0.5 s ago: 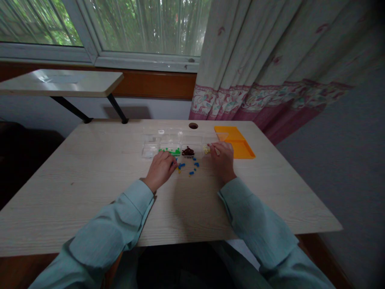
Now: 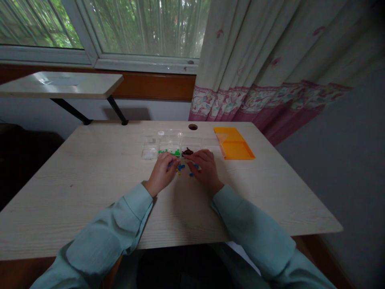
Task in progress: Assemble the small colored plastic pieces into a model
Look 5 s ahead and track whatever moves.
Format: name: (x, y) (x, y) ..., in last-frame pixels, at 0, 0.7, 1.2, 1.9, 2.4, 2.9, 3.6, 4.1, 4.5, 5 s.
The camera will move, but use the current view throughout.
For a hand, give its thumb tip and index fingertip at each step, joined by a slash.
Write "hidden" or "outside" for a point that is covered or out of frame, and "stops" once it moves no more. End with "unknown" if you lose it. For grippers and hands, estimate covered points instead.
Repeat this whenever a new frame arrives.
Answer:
small pale yellow plastic piece: (179, 159) (180, 161) (213, 145) (208, 149) hidden hidden hidden hidden hidden hidden
small yellow plastic piece: hidden hidden hidden hidden hidden hidden (172, 170) (177, 169) (177, 168) (180, 165)
left hand: (179, 160)/(178, 165) (178, 160)/(179, 167) (167, 153)/(168, 158) (166, 159)/(165, 161) (173, 172)/(171, 170) (175, 179)/(172, 171) (172, 172)/(170, 172) (178, 170)/(175, 170) (177, 169)/(174, 170) (174, 167)/(173, 168)
right hand: (188, 161)/(185, 156) (183, 166)/(179, 165) (216, 144)/(213, 145) (213, 148)/(212, 150) (181, 170)/(180, 169) (181, 174)/(179, 171) (183, 172)/(180, 170) (179, 172)/(179, 170) (178, 171)/(178, 171) (182, 167)/(179, 167)

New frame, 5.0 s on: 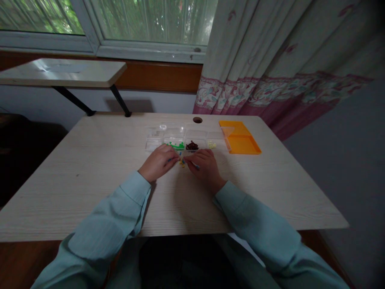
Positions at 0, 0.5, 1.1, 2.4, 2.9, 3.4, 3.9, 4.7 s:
small yellow plastic piece: (185, 158) (232, 136) (237, 143) hidden hidden hidden hidden hidden
small yellow plastic piece: hidden hidden hidden (170, 161) (173, 158) (179, 161) (180, 163) (239, 136)
left hand: (179, 159)/(178, 161) (173, 156)/(171, 157) (171, 154)/(169, 156) (171, 162)/(170, 162) (174, 161)/(172, 160) (178, 163)/(176, 162) (179, 164)/(177, 162) (167, 160)/(165, 161)
right hand: (187, 160)/(184, 160) (234, 137)/(231, 137) (242, 139)/(239, 140) (213, 144)/(208, 143) (207, 147)/(202, 146) (184, 166)/(179, 162) (184, 166)/(180, 165) (241, 137)/(239, 138)

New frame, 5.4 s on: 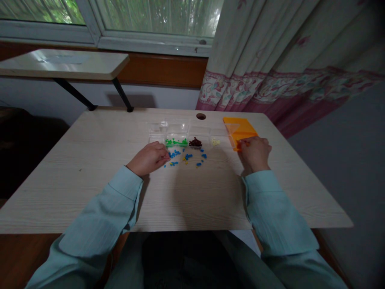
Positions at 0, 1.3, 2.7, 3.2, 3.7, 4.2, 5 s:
left hand: (170, 159)/(167, 161) (171, 162)/(171, 163) (159, 179)/(158, 175) (161, 177)/(161, 176) (170, 160)/(172, 161) (170, 164)/(173, 165) (172, 164)/(171, 165)
right hand: (241, 140)/(241, 144) (254, 131)/(249, 128) (221, 138)/(216, 135) (221, 138)/(216, 135) (219, 139)/(215, 136) (219, 140)/(214, 136) (216, 141)/(212, 137)

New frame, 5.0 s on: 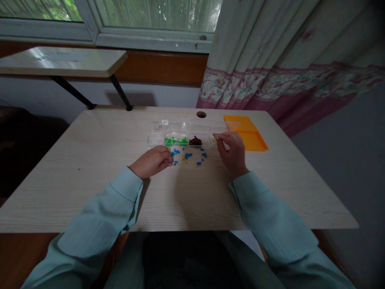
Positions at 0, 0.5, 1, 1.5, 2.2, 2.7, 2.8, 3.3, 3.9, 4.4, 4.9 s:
small yellow plastic piece: (171, 162) (172, 159) (178, 156) (180, 160) (181, 158) (208, 140) (214, 137) (246, 126) (244, 142) hidden hidden
left hand: (172, 163)/(172, 164) (171, 160)/(171, 160) (178, 158)/(178, 157) (179, 160)/(179, 159) (179, 158)/(180, 157) (177, 160)/(178, 160) stops
right hand: (217, 139)/(213, 136) (213, 141)/(208, 139) (190, 159)/(186, 154) (187, 163)/(181, 159) (187, 162)/(183, 161) (211, 142)/(208, 141) (216, 139)/(213, 138) (250, 127)/(246, 126) (247, 139)/(246, 141) (247, 138)/(247, 142) (229, 133)/(226, 132)

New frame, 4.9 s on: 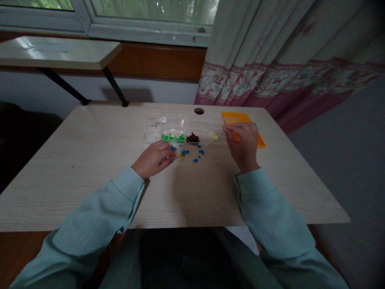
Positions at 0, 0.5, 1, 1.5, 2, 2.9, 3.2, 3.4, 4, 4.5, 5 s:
right hand: (227, 130)/(223, 128) (190, 152)/(188, 152) (187, 155)/(184, 155) (188, 155)/(185, 154) (188, 155)/(185, 154) (188, 155)/(185, 154) (187, 155)/(185, 154) (188, 154)/(185, 153) (187, 156)/(182, 153) (186, 156)/(183, 155) (188, 155)/(184, 155)

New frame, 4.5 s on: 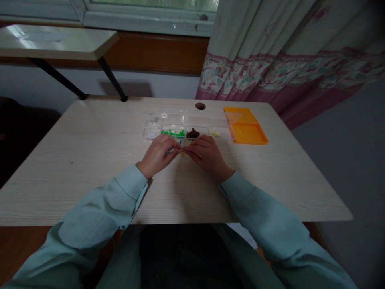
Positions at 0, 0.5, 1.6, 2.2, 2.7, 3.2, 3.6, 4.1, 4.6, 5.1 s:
small yellow plastic piece: (182, 149) (184, 148) (248, 128) (242, 136) hidden hidden hidden hidden hidden hidden
small yellow plastic piece: (183, 156) (183, 156) (183, 156) (183, 156) (183, 156) (183, 156) (183, 154) (182, 152) (182, 146) (184, 147)
right hand: (186, 152)/(183, 151) (188, 151)/(184, 152) (253, 128)/(251, 129) (246, 134)/(245, 135) (239, 124)/(235, 124) (218, 131)/(215, 131) (218, 130)/(214, 131) (215, 132)/(211, 133) (191, 149)/(187, 144) (187, 151)/(183, 149)

